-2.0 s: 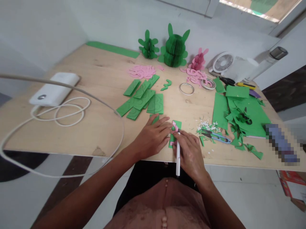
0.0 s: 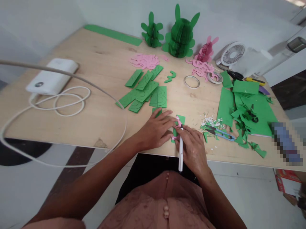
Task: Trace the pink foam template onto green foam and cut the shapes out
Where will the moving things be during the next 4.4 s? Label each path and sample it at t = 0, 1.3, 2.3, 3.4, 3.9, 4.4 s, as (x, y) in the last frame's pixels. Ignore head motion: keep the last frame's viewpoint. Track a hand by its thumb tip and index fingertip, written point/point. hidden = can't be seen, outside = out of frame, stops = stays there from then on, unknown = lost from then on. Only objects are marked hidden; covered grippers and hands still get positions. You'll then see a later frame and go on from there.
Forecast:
white pen: (181, 149) (186, 157) (186, 159) (182, 157) stops
right hand: (178, 140)/(175, 130) (179, 142)/(175, 137) stops

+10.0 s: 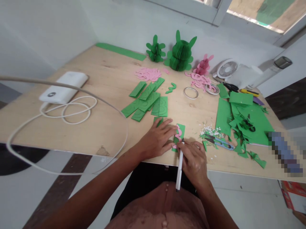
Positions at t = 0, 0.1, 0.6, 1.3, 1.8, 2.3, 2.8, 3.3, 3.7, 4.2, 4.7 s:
white pen: (180, 165) (180, 165) (180, 165) (181, 165) (180, 165) (180, 164) (180, 164) (180, 164) (180, 164) (197, 163) (199, 128)
right hand: (182, 149)/(175, 144) (182, 149)/(176, 145) (184, 149)/(176, 145) (183, 149)/(176, 145) (183, 149)/(176, 145) (184, 150)/(176, 144) (183, 150)/(175, 143) (183, 150)/(176, 144) (183, 150)/(175, 144) (186, 148)/(182, 141) (184, 125)/(183, 123)

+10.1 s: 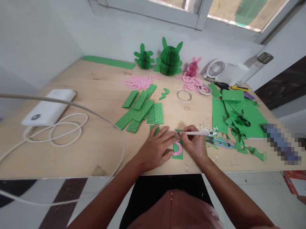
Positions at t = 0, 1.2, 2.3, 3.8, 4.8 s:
white pen: (195, 133) (198, 132) (198, 136) (199, 139) (200, 141)
right hand: (182, 133)/(183, 135) (184, 132)/(184, 135) (183, 135)/(184, 136) (186, 138)/(186, 140) (186, 139)/(186, 141)

